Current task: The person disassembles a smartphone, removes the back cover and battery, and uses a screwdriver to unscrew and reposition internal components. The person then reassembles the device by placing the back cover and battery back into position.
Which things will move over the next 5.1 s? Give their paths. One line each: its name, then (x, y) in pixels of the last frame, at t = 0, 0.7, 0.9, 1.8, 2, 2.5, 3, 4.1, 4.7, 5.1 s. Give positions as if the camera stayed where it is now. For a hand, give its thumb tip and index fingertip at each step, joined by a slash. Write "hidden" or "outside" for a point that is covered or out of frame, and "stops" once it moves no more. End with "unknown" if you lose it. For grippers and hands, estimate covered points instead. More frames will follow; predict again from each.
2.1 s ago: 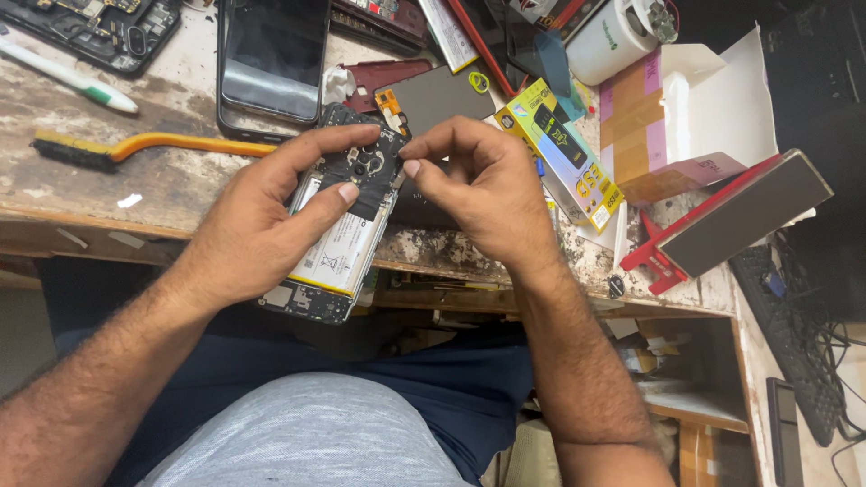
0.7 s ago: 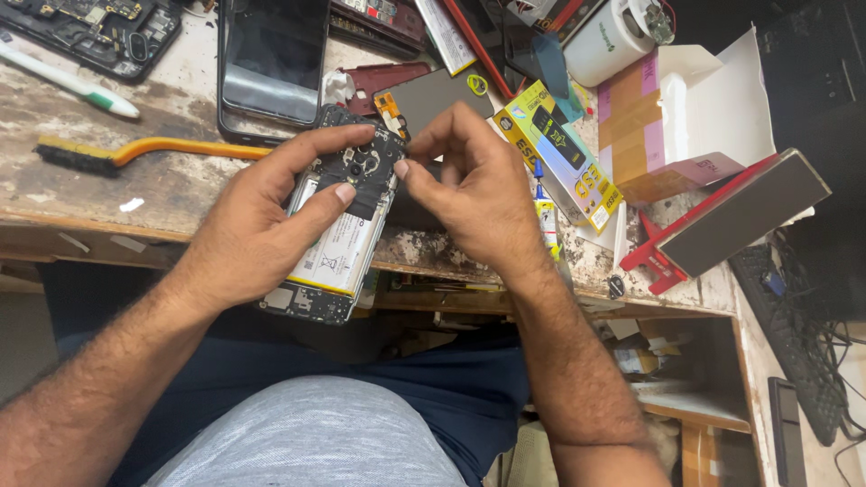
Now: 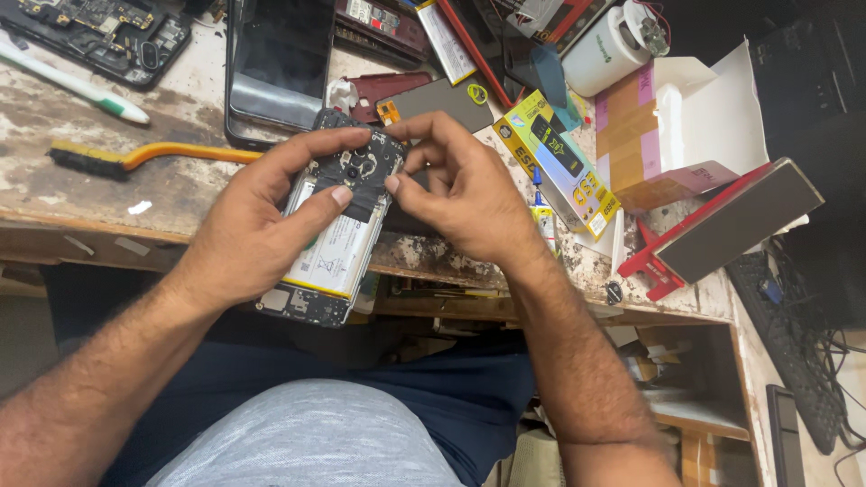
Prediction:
opened smartphone with exposed battery: (337, 222) (336, 217) (338, 215) (336, 224) (319, 214) (322, 230) (332, 247) (337, 253) (343, 257) (346, 261)
silver precision screwdriver: hidden hidden hidden hidden (505, 225) (533, 233) (442, 216) (430, 257) (430, 264) (432, 255)
left hand: (346, 199)/(364, 140) (342, 193)/(358, 139) (346, 193)/(359, 133) (385, 181)/(351, 118) (359, 167)/(318, 108) (348, 173)/(306, 120) (367, 210)/(317, 148) (348, 216)/(308, 163) (351, 226)/(312, 169) (354, 231)/(319, 176)
right hand: (389, 185)/(391, 133) (392, 180)/(389, 133) (391, 180)/(391, 132) (436, 165)/(442, 115) (532, 144)/(526, 127) (503, 186)/(512, 170) (384, 196)/(382, 158) (375, 218)/(384, 195) (377, 227)/(388, 219) (381, 218)/(390, 212)

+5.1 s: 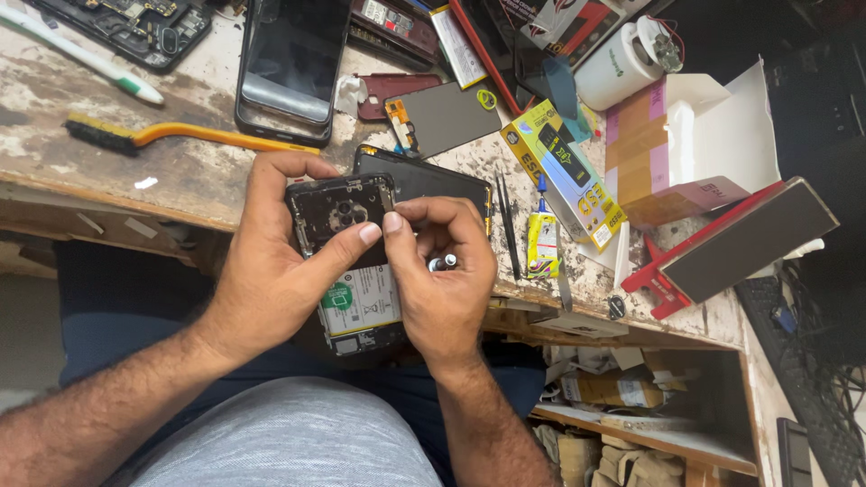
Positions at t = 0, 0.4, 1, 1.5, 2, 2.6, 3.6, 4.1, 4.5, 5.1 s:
silver precision screwdriver: (441, 262) (442, 259) (453, 246) (454, 249) (454, 250) (453, 245) (450, 235) (491, 240) (469, 256) (454, 274)
small silver metal bracket: (387, 200) (390, 200) (395, 206) (397, 208) (399, 213) (394, 208) (414, 205) (425, 203) (410, 195) (403, 202)
left hand: (364, 233)/(332, 174) (366, 233)/(331, 175) (367, 239)/(337, 185) (371, 242)/(339, 186) (372, 246)/(341, 191) (370, 216)/(340, 182) (366, 208)/(355, 159) (367, 212)/(355, 163) (368, 220)/(358, 156) (369, 226)/(363, 175)
right hand: (392, 221)/(401, 216) (391, 222)/(405, 219) (399, 224)/(406, 224) (396, 225)/(410, 228) (399, 229)/(419, 226) (393, 225)/(422, 202) (417, 195)/(418, 169) (438, 204)/(448, 189) (421, 208)/(430, 189) (407, 219)/(418, 212)

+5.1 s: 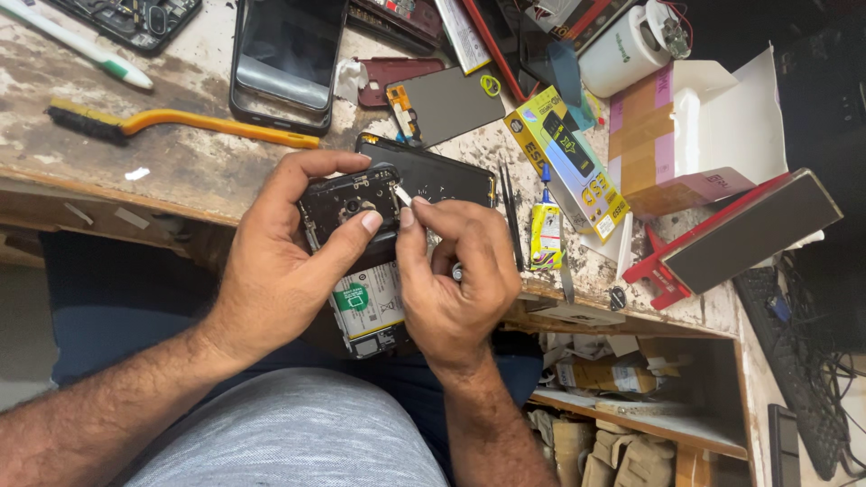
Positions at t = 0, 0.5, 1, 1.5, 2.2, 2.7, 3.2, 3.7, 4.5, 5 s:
opened smartphone with exposed battery: (363, 261) (364, 261) (362, 261) (369, 254) (351, 261) (360, 261) (359, 254) (344, 238) (340, 245) (339, 248)
silver precision screwdriver: (456, 272) (459, 264) (463, 257) (466, 250) (464, 239) (455, 233) (474, 244) (554, 249) (515, 213) (497, 204)
left hand: (368, 222)/(361, 167) (368, 224)/(360, 169) (365, 221)/(359, 170) (375, 219)/(369, 170) (373, 191)/(369, 187) (379, 195)/(369, 186) (375, 196)/(369, 183) (354, 178)/(352, 162) (352, 188)/(350, 169) (351, 190)/(349, 173)
right hand: (407, 214)/(419, 207) (395, 219)/(404, 205) (389, 219)/(397, 196) (403, 218)/(443, 186) (411, 215)/(431, 193) (396, 216)/(421, 186) (427, 204)/(443, 184) (575, 218)/(570, 208) (502, 214)/(545, 191) (482, 205)/(519, 179)

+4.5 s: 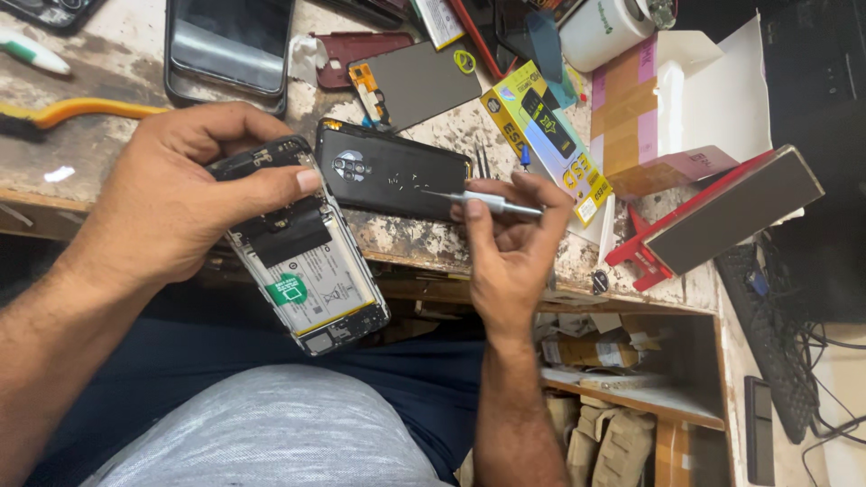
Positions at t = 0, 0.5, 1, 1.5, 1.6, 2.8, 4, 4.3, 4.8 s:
opened smartphone with exposed battery: (299, 246) (298, 250) (295, 258) (297, 263) (297, 265) (296, 268) (293, 261) stops
silver precision screwdriver: (490, 203) (471, 194) (438, 219) (402, 213) (401, 213) (398, 215) (337, 233) (329, 225) (346, 220)
left hand: (309, 184)/(307, 163) (306, 186)/(305, 168) (304, 183)/(300, 175) (305, 181)/(297, 176) (305, 181)/(297, 178) (303, 180)/(295, 179) stops
right hand: (476, 204)/(520, 179) (455, 195)/(493, 166) (439, 229)/(472, 213) (410, 227)/(441, 215) (409, 226)/(438, 214) (407, 227)/(435, 218) (333, 251)/(336, 213) (351, 251)/(330, 213) (351, 242)/(361, 208)

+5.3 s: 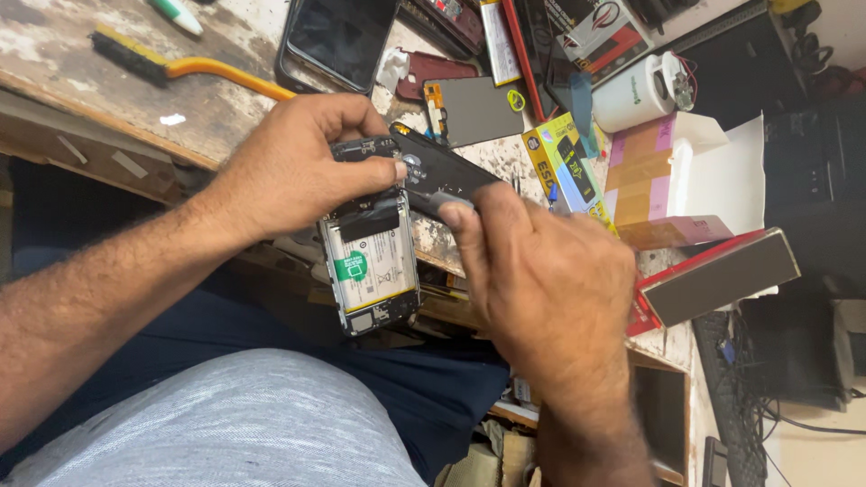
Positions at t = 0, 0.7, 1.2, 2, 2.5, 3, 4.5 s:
opened smartphone with exposed battery: (369, 237) (369, 241) (369, 237) (376, 228) (403, 199) (387, 213) (378, 221)
silver precision screwdriver: (451, 204) (452, 214) (459, 202) (420, 308) (424, 287) (521, 229) (492, 218)
left hand: (395, 169)/(382, 164) (397, 173)/(386, 168) (395, 167)/(383, 160) (403, 164)/(401, 151) (421, 174)/(391, 48) (410, 189)/(426, 121) (419, 183)/(426, 178)
right hand: (450, 217)/(468, 188) (445, 222)/(471, 193) (440, 223)/(474, 182) (452, 309)/(453, 285) (459, 301)/(472, 270) (519, 229)/(546, 220) (499, 230)/(532, 219)

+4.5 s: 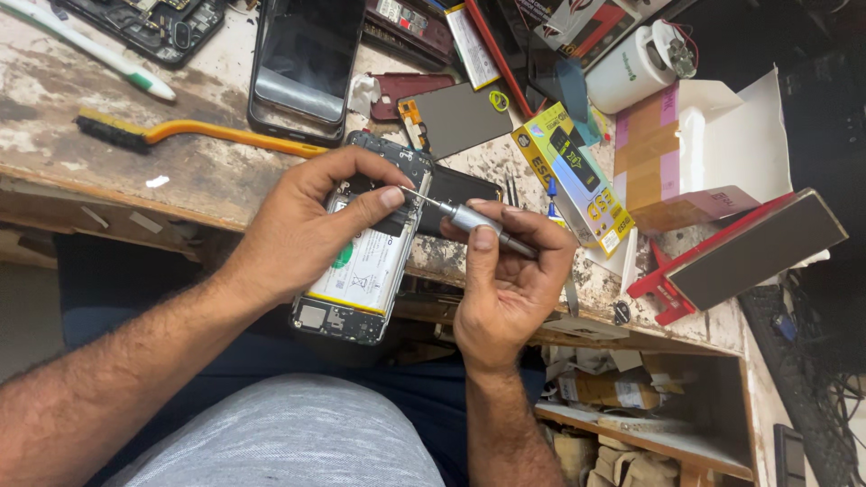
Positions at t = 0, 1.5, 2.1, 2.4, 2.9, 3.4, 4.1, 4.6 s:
opened smartphone with exposed battery: (364, 239) (377, 246) (372, 247) (373, 246) (372, 247) (374, 248) (378, 243) (372, 221)
silver precision screwdriver: (474, 221) (491, 204) (485, 199) (482, 196) (476, 186) (481, 192) (473, 181) (519, 229)
left hand: (397, 197)/(405, 192) (404, 213)/(419, 172) (400, 219)/(419, 181) (401, 216)/(418, 176) (400, 217)/(414, 177) (402, 217)/(418, 178) (404, 214)/(420, 171) (389, 196)/(388, 135)
right hand: (482, 231)/(514, 216) (492, 213)/(518, 199) (478, 219)/(479, 194) (478, 213)/(492, 181) (472, 196)/(502, 178) (486, 196)/(519, 200) (464, 186)/(480, 148) (535, 230)/(562, 220)

